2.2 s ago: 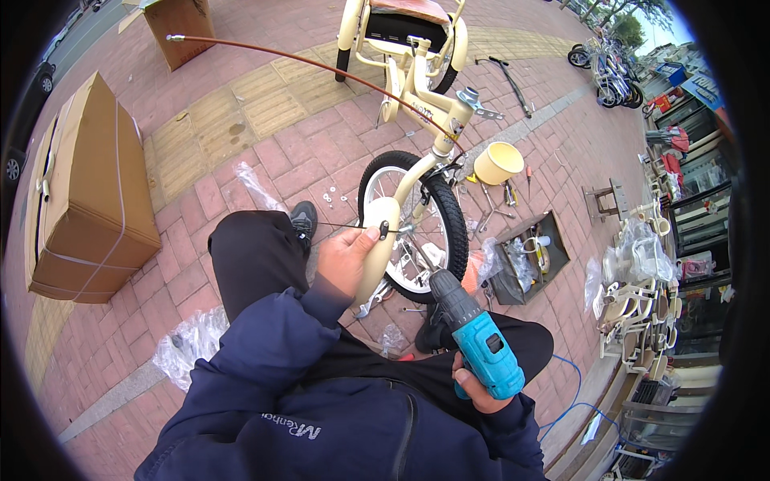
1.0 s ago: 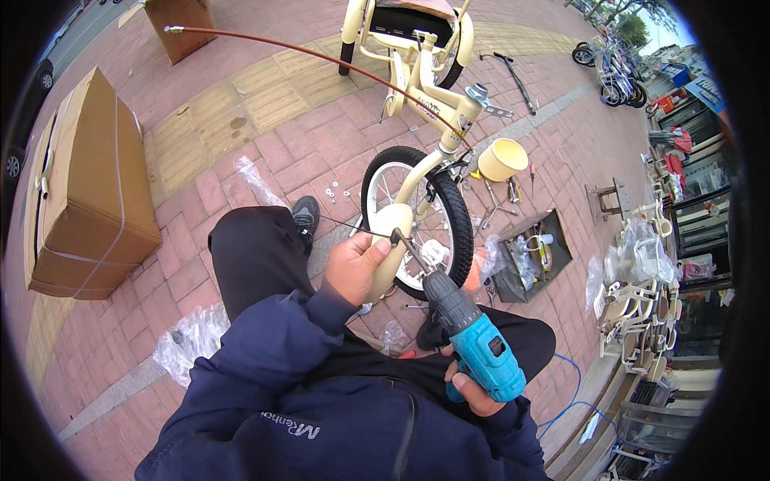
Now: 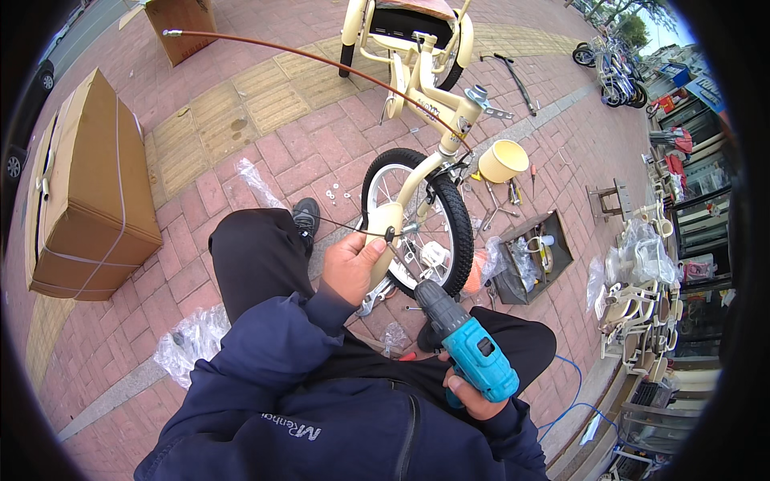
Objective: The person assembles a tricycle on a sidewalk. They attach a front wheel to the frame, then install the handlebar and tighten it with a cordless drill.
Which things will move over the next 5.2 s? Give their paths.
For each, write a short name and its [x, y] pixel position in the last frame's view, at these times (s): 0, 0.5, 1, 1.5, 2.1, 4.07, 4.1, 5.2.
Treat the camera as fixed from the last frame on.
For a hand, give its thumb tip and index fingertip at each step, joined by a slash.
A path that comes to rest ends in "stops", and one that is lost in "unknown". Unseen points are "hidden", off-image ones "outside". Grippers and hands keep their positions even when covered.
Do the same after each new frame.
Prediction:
teal cordless drill: [474, 349] [474, 353] [480, 356] [475, 362] [473, 359] [482, 359] [482, 358] [490, 348]
cream front fender with wire stay: [381, 243] [380, 249] [381, 259] [380, 263] stops
left hand: [381, 241]/[387, 240] [380, 254]/[382, 251] [379, 255]/[389, 257] [382, 262]/[388, 263] [379, 266]/[386, 259] [389, 279]/[396, 262] [389, 279]/[397, 262] [386, 272]/[393, 256]
right hand: [451, 379]/[450, 362] [448, 388]/[447, 370] [459, 395]/[457, 377] [455, 401]/[454, 387] [451, 400]/[450, 384] [464, 395]/[462, 378] [464, 395]/[462, 378] [473, 387]/[470, 366]

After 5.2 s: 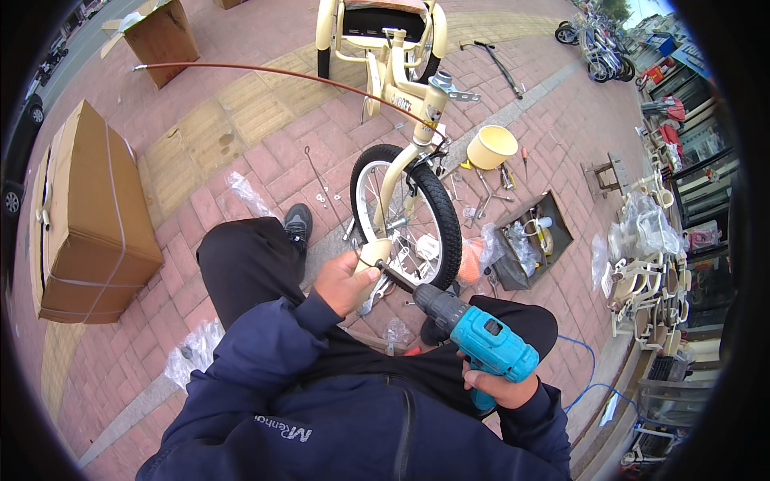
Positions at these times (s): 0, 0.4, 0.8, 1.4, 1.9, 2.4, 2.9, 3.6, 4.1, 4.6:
teal cordless drill: [484, 337] [569, 321] [517, 362] hidden hidden hidden hidden hidden hidden hidden
cream front fender with wire stay: [372, 261] [360, 269] [358, 257] [340, 249] [362, 236] [375, 247] [358, 263] [355, 266] [346, 269] [350, 261]
left hand: [373, 268]/[379, 252] [343, 233]/[362, 240] [333, 220]/[358, 224] [273, 197]/[300, 184] [305, 254]/[264, 203] [350, 246]/[352, 231] [347, 268]/[354, 255] [350, 273]/[357, 261] [352, 275]/[354, 268] [354, 267]/[357, 261]
right hand: [469, 377]/[465, 356] [551, 326]/[556, 322] [470, 365]/[475, 368] [453, 323]/[467, 286] [422, 302]/[422, 263] [411, 275]/[427, 242] [392, 294]/[412, 288] [391, 294]/[407, 293] [386, 305]/[398, 299] [387, 291]/[402, 293]

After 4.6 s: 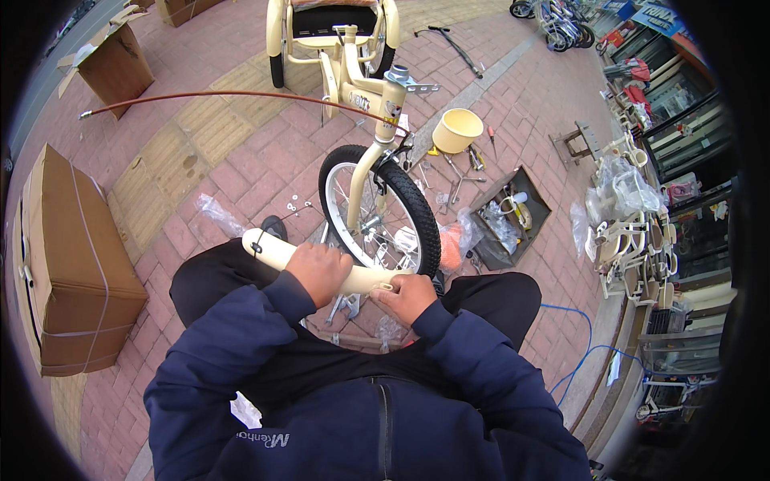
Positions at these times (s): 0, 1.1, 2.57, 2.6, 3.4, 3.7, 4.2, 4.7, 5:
cream front fender with wire stay: [330, 269] [326, 281] [312, 198] [307, 193] [312, 149] [315, 158] [346, 170] [357, 169] [363, 172]
tricycle front wheel with cream fork: [379, 216] [379, 216] [379, 218] [379, 217] [367, 213] stops
left hand: [335, 275]/[336, 268] [335, 285]/[335, 280] [274, 190]/[285, 177] [269, 184]/[281, 171] [266, 154]/[275, 144] [264, 164]/[274, 153] [318, 173]/[317, 162] [325, 173]/[324, 162] [328, 170]/[330, 161]
right hand: [371, 294]/[387, 293] [374, 305]/[379, 307] [419, 240]/[437, 221] [418, 241]/[435, 221] [427, 222]/[434, 203] [412, 213]/[425, 198] [406, 196]/[415, 167] [392, 194]/[395, 164] [388, 197]/[394, 164]

